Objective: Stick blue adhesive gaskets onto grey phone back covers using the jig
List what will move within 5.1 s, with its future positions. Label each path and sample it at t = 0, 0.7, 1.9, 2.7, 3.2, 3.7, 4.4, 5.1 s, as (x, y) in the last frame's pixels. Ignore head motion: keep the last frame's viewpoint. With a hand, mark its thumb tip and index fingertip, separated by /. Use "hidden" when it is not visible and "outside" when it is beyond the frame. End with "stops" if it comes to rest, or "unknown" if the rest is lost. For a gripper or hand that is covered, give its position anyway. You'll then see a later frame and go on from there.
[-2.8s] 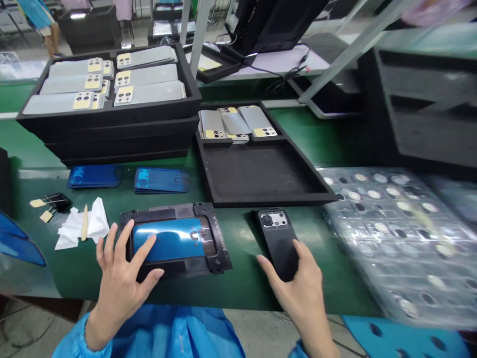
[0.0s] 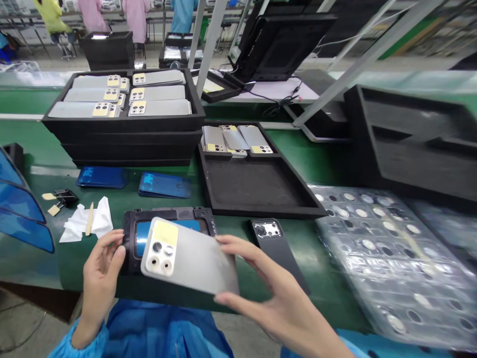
blue adhesive gasket: (179, 226) hidden hidden hidden hidden hidden hidden (172, 287)
grey phone back cover: (190, 258) (176, 238) (175, 239) (172, 238) (172, 238) (172, 238) (167, 236) (169, 271)
left hand: (122, 245)/(121, 238) (142, 232)/(131, 220) (142, 234)/(132, 224) (141, 231)/(132, 227) (141, 231)/(134, 226) (141, 231)/(135, 226) (139, 230)/(132, 224) (156, 308)/(139, 263)
right hand: (218, 289)/(218, 252) (199, 253)/(191, 226) (196, 254)/(188, 226) (185, 261)/(192, 227) (190, 263)/(198, 234) (141, 281)/(153, 243) (188, 227)/(186, 220) (208, 325)/(200, 332)

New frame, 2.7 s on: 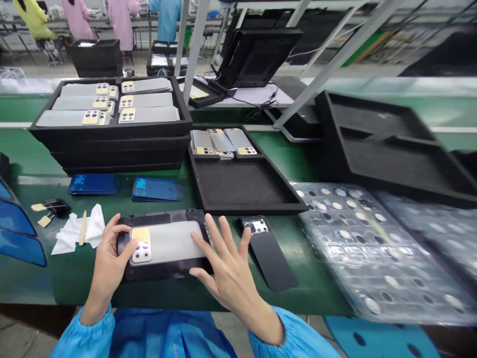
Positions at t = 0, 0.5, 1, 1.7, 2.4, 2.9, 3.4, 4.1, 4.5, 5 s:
blue adhesive gasket: hidden hidden hidden hidden (167, 280) (167, 350) outside (105, 327) (106, 302) (127, 343)
grey phone back cover: (168, 243) (168, 243) (168, 242) (163, 241) (166, 276) (165, 343) outside (105, 323) (106, 300) (128, 341)
left hand: (136, 238)/(128, 234) (136, 238)/(129, 233) (137, 238)/(130, 233) (135, 237)/(128, 231) (155, 316)/(136, 271) (139, 317)/(181, 309) outside (43, 290)/(98, 261) (48, 294)/(108, 261) unknown
right hand: (181, 266)/(187, 231) (187, 267)/(192, 237) (139, 289)/(149, 250) (183, 231)/(181, 224) (206, 327)/(198, 336) (182, 351)/(187, 322) (208, 331)/(232, 322) outside outside outside/(181, 323)

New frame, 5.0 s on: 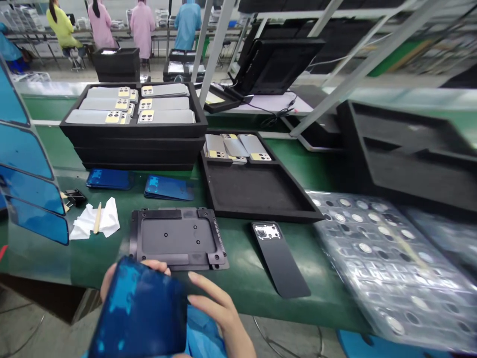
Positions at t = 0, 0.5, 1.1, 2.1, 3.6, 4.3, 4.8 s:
blue adhesive gasket: (140, 313) (167, 221) (166, 191) (171, 186) stops
grey phone back cover: (140, 313) (166, 221) (166, 191) (171, 186) stops
blue adhesive gasket: (39, 221) (39, 221) (57, 231) (77, 304) (179, 235) (182, 231) (182, 231)
grey phone back cover: (280, 260) (280, 260) (280, 260) (280, 260) (280, 252) (307, 263) (173, 329)
blue adhesive gasket: (31, 190) (31, 190) (53, 201) (16, 265) (67, 192) stops
clear backing sheet with blue gaskets: (26, 164) (26, 164) (27, 122) outside (66, 205) stops
right hand: outside/(190, 302) (170, 248)/(178, 205) (171, 193)/(172, 189) (105, 326)/(54, 327) (269, 258)/(288, 246) (272, 282)/(332, 265) unknown

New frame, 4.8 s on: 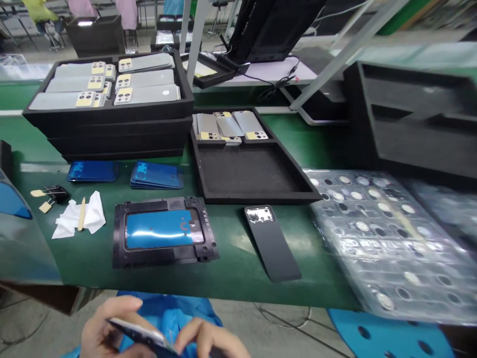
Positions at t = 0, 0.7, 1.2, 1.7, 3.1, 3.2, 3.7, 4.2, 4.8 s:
grey phone back cover: (145, 339) (179, 241) (170, 233) (170, 233) (165, 233) (163, 232) (164, 230) (165, 230) (162, 225)
left hand: (150, 344)/(136, 297) (112, 235)/(111, 224) (135, 231)/(125, 216) (136, 232)/(126, 218) (133, 231)/(129, 224) (132, 230)/(128, 223) (133, 227)/(125, 216) (133, 228)/(125, 216) (132, 225)/(110, 201)

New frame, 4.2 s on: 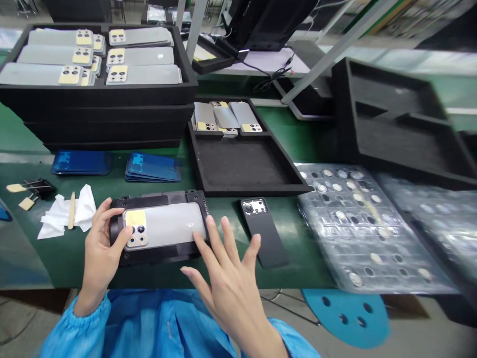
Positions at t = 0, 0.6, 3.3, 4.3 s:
grey phone back cover: (164, 226) (161, 221) hidden (154, 338)
left hand: (131, 226)/(122, 213) (130, 223)/(103, 198) unknown
right hand: (182, 265)/(193, 233) (125, 234)/(143, 208) (193, 353)/(172, 325) (178, 309)/(191, 335)

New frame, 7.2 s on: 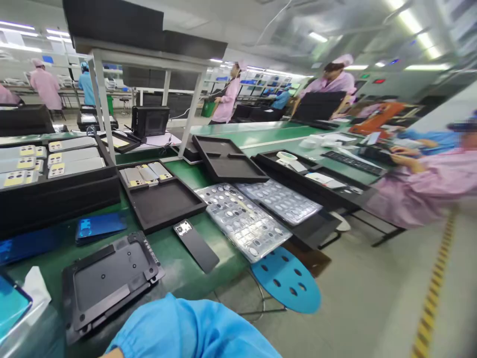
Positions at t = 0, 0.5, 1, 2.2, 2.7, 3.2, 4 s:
blue adhesive gasket: hidden (7, 310) (125, 269) (118, 272) (118, 273) (118, 273) hidden
grey phone back cover: (196, 247) (196, 247) (196, 247) (202, 246) (118, 332) (119, 303) (120, 273)

